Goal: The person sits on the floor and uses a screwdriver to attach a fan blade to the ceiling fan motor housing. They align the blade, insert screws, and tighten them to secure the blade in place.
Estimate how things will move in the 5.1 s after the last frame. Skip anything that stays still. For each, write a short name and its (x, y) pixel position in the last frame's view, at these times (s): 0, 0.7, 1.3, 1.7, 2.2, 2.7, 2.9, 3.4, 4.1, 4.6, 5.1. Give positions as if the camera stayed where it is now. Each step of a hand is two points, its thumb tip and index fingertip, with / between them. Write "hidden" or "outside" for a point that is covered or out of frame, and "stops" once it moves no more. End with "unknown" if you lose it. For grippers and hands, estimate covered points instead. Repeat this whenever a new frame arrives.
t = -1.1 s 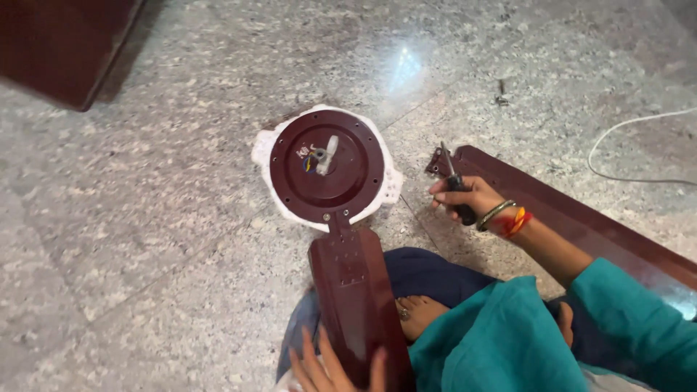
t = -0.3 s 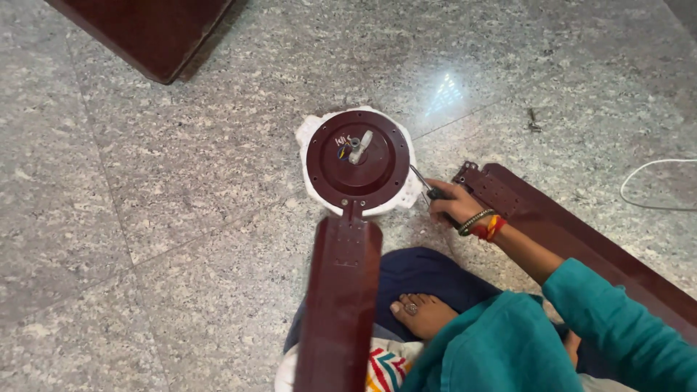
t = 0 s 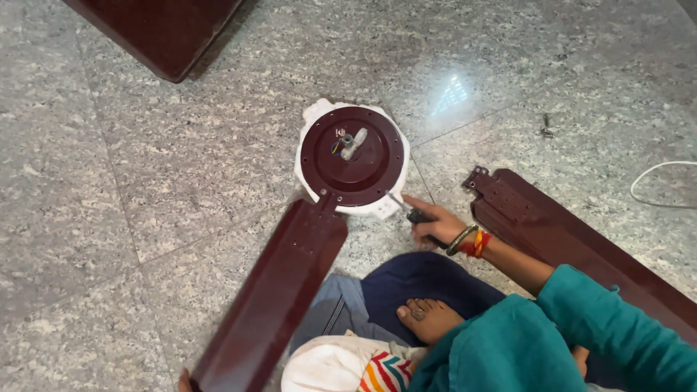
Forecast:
black-handled screwdriver: (415, 217) (452, 221) (422, 328) (422, 327) (424, 328) (434, 311) (455, 245) (521, 188) (547, 203) (559, 204) (527, 226)
maroon fan blade: (583, 250) (583, 250) (583, 250) (583, 250) (583, 250) (583, 250) (583, 250) (583, 250) (597, 234) (596, 233) (565, 248)
left hand: (204, 367)/(198, 345) (245, 354)/(203, 322) (312, 188)/(299, 188) (314, 191)/(314, 186) (318, 181)/(304, 184) (339, 203)/(333, 191) (410, 246)/(415, 239) (411, 239)/(422, 248) (417, 231)/(428, 241) (438, 231)/(448, 237) (510, 247)/(517, 254)
right hand: (420, 230)/(405, 196) (445, 232)/(434, 220) (431, 353)/(419, 345) (431, 347)/(421, 340) (433, 347)/(416, 335) (439, 329)/(431, 321) (441, 265)/(442, 253) (499, 211)/(528, 177) (530, 235)/(554, 193) (542, 240)/(553, 174) (516, 257)/(510, 191)

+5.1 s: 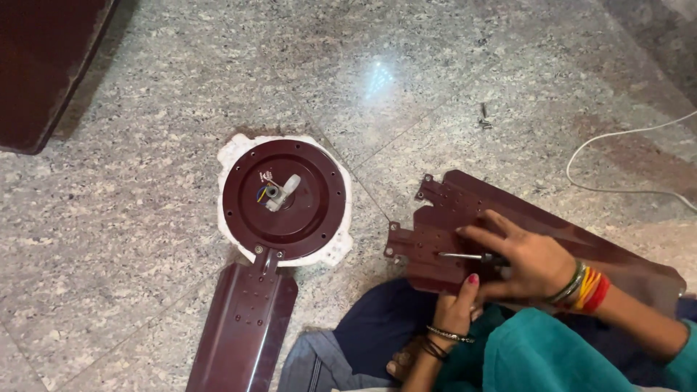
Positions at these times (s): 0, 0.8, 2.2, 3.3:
black-handled screwdriver: (487, 258) (496, 209) (502, 204) (464, 232)
maroon fan motor with one blade: (284, 198) (284, 198) (288, 198) (304, 233)
white foam packing base: (337, 249) (337, 249) (342, 247) (316, 304)
maroon fan blade: (528, 272) (518, 266) (519, 252) (480, 287)
left hand: (472, 275)/(480, 278) (453, 272)/(459, 279) (315, 262)/(357, 232) (346, 301)/(377, 293)
right hand: (481, 295)/(462, 220) (488, 225)/(489, 218) (494, 218)/(499, 212) (453, 245)/(461, 236)

